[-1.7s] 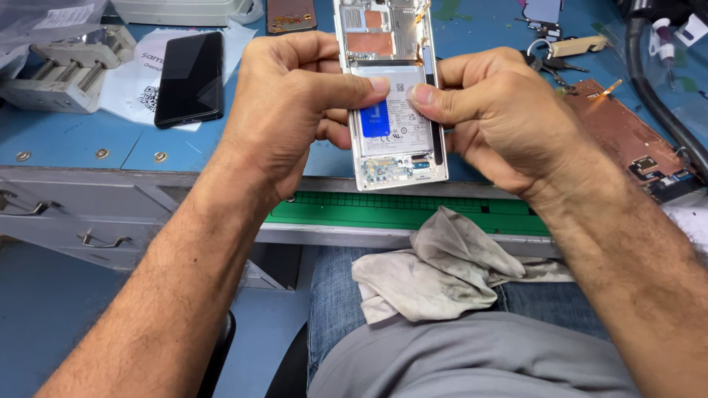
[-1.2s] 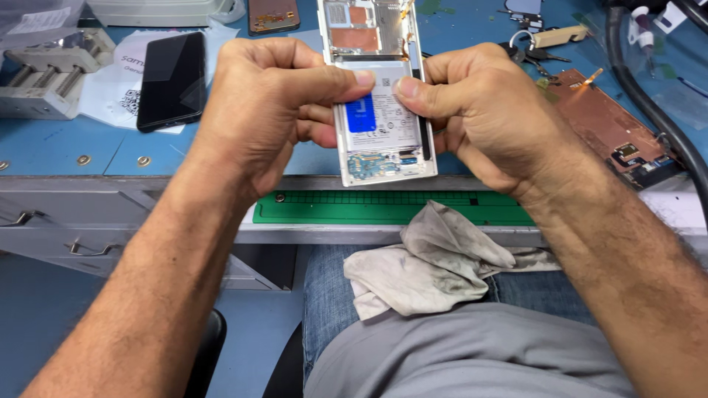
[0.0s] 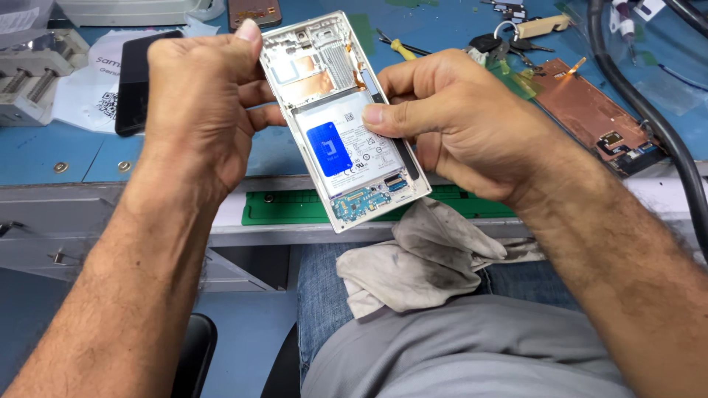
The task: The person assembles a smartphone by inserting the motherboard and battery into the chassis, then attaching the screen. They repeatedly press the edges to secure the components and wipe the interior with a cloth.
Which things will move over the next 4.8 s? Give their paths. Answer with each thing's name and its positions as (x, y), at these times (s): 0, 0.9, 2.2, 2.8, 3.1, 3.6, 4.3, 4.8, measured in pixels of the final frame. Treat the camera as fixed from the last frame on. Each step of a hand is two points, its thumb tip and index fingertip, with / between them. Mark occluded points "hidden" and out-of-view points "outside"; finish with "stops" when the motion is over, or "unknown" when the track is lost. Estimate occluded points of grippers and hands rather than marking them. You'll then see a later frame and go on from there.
open silver smartphone chassis with battery: (343, 119) (301, 69) (337, 80) (326, 68) (346, 54) (358, 62) (362, 66) (356, 79)
left hand: (251, 21)/(282, 47) (281, 33)/(378, 46) (331, 46)/(350, 77) (323, 42)/(321, 39) (309, 46)/(320, 35) (327, 49)/(334, 45) (328, 44)/(333, 38) (272, 20)/(293, 25)
right hand: (372, 109)/(348, 113) outside outside (364, 76)/(338, 87) (396, 75)/(363, 77) (398, 70)/(379, 69) (400, 71)/(400, 66) (403, 84)/(399, 86)

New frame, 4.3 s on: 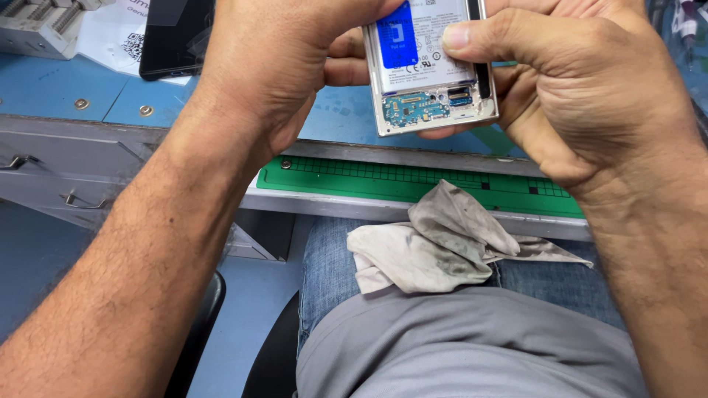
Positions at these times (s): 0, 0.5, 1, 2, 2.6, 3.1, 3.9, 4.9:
open silver smartphone chassis with battery: (425, 20) (416, 34) (394, 57) (405, 20) (362, 73) (380, 87) (402, 102) (365, 73)
right hand: (467, 30)/(469, 24) (468, 45)/(464, 47) (442, 64)/(425, 72) (445, 19)/(449, 5) (449, 61)/(441, 92) (495, 16)/(481, 34) (451, 47)/(442, 61) outside/(476, 9)

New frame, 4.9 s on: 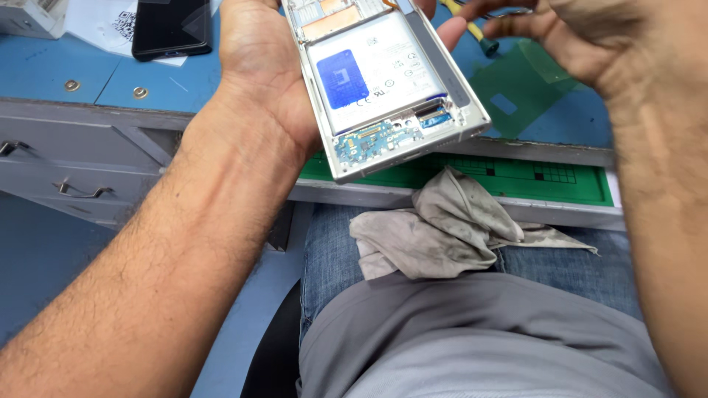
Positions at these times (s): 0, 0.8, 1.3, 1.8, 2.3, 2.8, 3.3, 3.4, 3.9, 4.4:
open silver smartphone chassis with battery: (365, 55) (348, 62) (349, 56) (269, 64) (265, 38) (319, 21) (275, 44) (271, 43) (260, 43) (268, 48)
stained white cloth: (435, 232) (435, 232) (435, 232) (435, 232) (424, 230) (698, 261) outside outside (701, 178) (687, 178)
right hand: outside (490, 84)/(425, 103) (451, 84)/(431, 111) (668, 44)/(641, 52) (444, 207)/(459, 202) (601, 157)/(578, 153) (643, 131)/(623, 127) (624, 119)/(605, 114) (553, 50)/(536, 49) (541, 20)/(523, 21)

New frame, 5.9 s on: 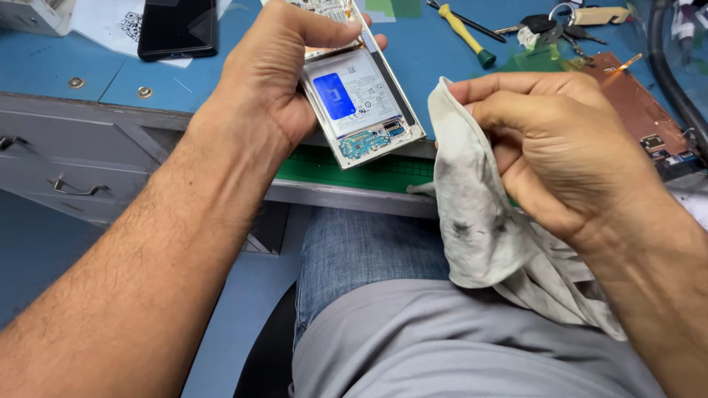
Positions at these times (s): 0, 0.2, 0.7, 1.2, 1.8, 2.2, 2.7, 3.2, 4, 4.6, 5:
open silver smartphone chassis with battery: (347, 75) (349, 86) (350, 91) (348, 95) (350, 94) (360, 104) (356, 99) (338, 66) (319, 42) (317, 42) (314, 39)
stained white cloth: (503, 227) (491, 231) (492, 236) (491, 220) (485, 203) (485, 179) (480, 218) (492, 211) (456, 193) (459, 188) (462, 181)
left hand: (345, 34)/(345, 11) (359, 57)/(361, 27) (361, 66)/(353, 16) (360, 71)/(306, 4) (361, 72)/(309, 7) (370, 84)/(324, 10) (363, 76)/(315, 5) (341, 44)/outside (377, 96)/outside (382, 91)/outside (382, 88)/outside
right hand: (470, 104)/(449, 99) (457, 112)/(436, 108) (430, 129)/(437, 126) (415, 106)/(421, 112) (406, 86)/(415, 94) (378, 26)/(390, 34) (419, 121)/(431, 132) (476, 105)/(459, 109) (430, 91)/(427, 94) (423, 79)/(430, 93) (413, 56)/(422, 71)

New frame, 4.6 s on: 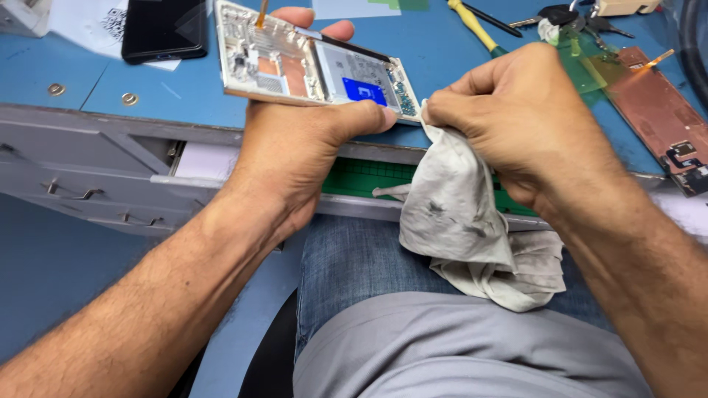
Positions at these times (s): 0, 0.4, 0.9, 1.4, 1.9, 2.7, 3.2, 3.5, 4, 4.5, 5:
open silver smartphone chassis with battery: (316, 71) (313, 69) (312, 71) (310, 74) (308, 79) (310, 78) (309, 77) (305, 78) (310, 80) (309, 86) (287, 86)
stained white cloth: (467, 221) (471, 211) (468, 218) (467, 215) (462, 206) (465, 217) (466, 226) (463, 212) (469, 220) (466, 207) (471, 232)
left hand: (386, 123)/(312, 12) (387, 121)/(315, 11) (385, 122)/(310, 14) (378, 124)/(304, 18) (376, 125)/(304, 25) (377, 126)/(304, 26) (376, 125)/(304, 24) (377, 126)/(305, 26) (381, 129)/(312, 28) (383, 134)/(310, 31) (367, 129)/(285, 25)
right hand: (430, 106)/(437, 119) (420, 80)/(429, 94) (413, 90)/(428, 101) (410, 81)/(422, 96) (398, 68)/(410, 84) (405, 84)/(412, 90) (423, 110)/(425, 123) (414, 85)/(423, 102) (415, 93)/(427, 108) (401, 68)/(412, 79) (433, 115)/(430, 130)

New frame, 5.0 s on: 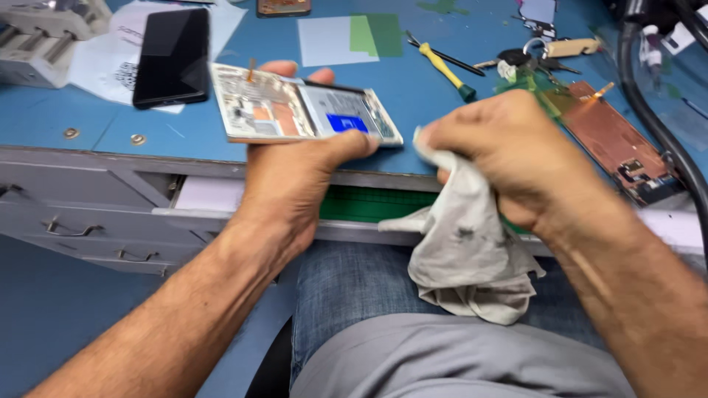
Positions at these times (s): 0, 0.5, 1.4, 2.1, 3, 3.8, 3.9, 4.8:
open silver smartphone chassis with battery: (304, 111) (355, 93) (352, 106) (355, 102) (358, 102) (361, 105) (360, 104) (363, 111)
stained white cloth: (467, 238) (452, 215) (467, 244) (464, 234) (468, 232) (463, 206) (467, 220) (465, 177)
left hand: (373, 146)/(303, 61) (429, 174)/(348, 16) (353, 83)/(314, 55) (358, 75)/(340, 63) (356, 67)/(321, 74) (360, 83)/(305, 63) (357, 82)/(299, 60) (360, 87)/(314, 72)
right hand: (430, 135)/(427, 148) (466, 91)/(434, 85) (437, 145)/(439, 151) (432, 139)/(434, 147) (438, 130)/(435, 138) (392, 86)/(403, 93) (418, 116)/(429, 124) (372, 63)/(384, 68)

